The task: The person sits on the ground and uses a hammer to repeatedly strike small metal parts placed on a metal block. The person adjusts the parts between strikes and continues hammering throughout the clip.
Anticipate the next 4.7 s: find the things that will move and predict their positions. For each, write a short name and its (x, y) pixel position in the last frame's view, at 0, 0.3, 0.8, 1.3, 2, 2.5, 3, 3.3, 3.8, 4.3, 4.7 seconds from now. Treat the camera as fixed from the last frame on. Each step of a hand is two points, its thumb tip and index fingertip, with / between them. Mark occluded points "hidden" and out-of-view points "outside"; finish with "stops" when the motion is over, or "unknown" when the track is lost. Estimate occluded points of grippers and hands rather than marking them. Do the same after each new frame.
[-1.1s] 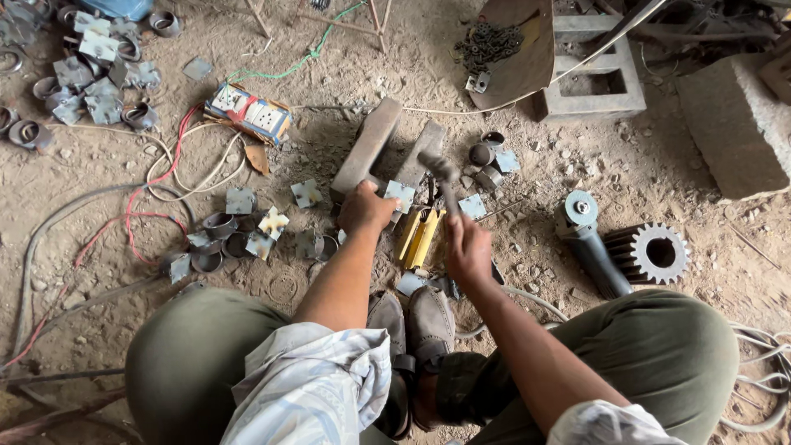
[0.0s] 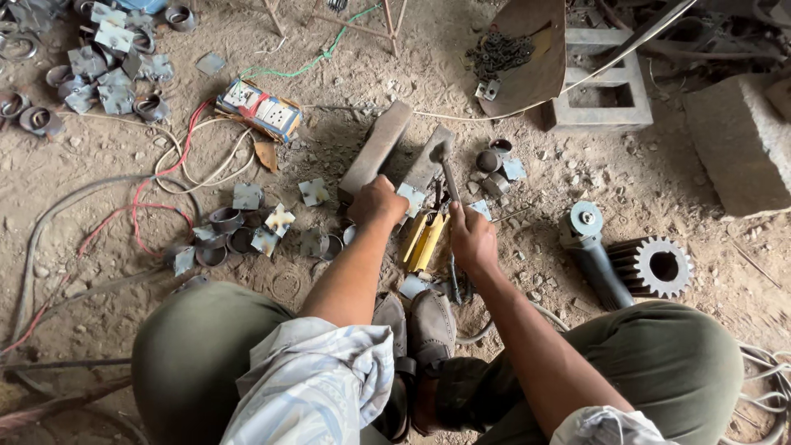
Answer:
ball-peen hammer: (451, 183) (458, 165) (450, 190) (464, 190) (449, 196) (451, 190) (462, 189) (454, 185) (457, 179) (455, 190) (463, 174)
left hand: (407, 201)/(382, 187) (402, 207)/(398, 181) (405, 201)/(381, 187) (403, 202)/(389, 190) (397, 203)/(384, 196) (404, 201)/(382, 196) (403, 200)/(382, 194) (400, 201)/(382, 196) (397, 200)/(382, 195) (413, 206)/(387, 176) (407, 204)/(386, 170)
right hand: (455, 206)/(452, 233) (464, 197)/(458, 220) (459, 215)/(451, 236) (466, 215)/(457, 239) (459, 211)/(454, 238) (462, 212)/(453, 237) (465, 211)/(450, 236) (460, 208)/(450, 231) (458, 201)/(449, 229) (445, 213)/(451, 233) (460, 198)/(456, 217)

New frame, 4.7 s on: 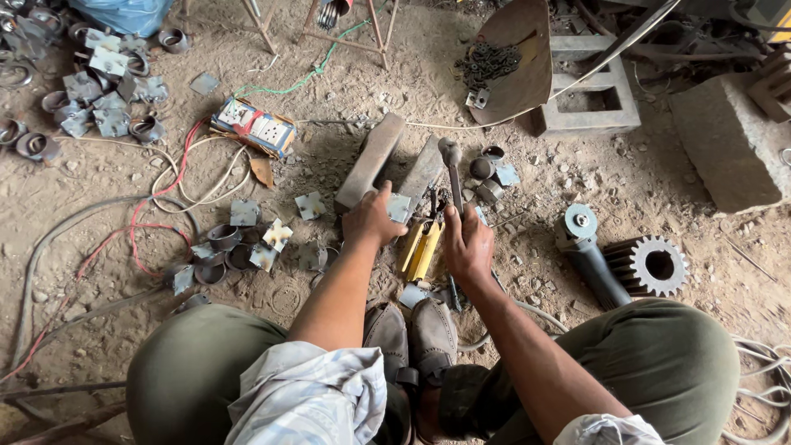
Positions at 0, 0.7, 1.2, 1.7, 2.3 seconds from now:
ball-peen hammer: (455, 185) (454, 192) (427, 204) (457, 198) (553, 163)
metal ring with square plate: (397, 208) (395, 206) (393, 207) (394, 193) (492, 219)
left hand: (401, 216)/(379, 184) (398, 211)/(372, 202) (397, 212)/(373, 205) (405, 209)/(396, 191) (449, 227)/(483, 188)
right hand: (453, 209)/(450, 228) (455, 212)/(444, 236) (433, 219)/(434, 245) (453, 210)/(446, 231) (529, 210)/(527, 208)

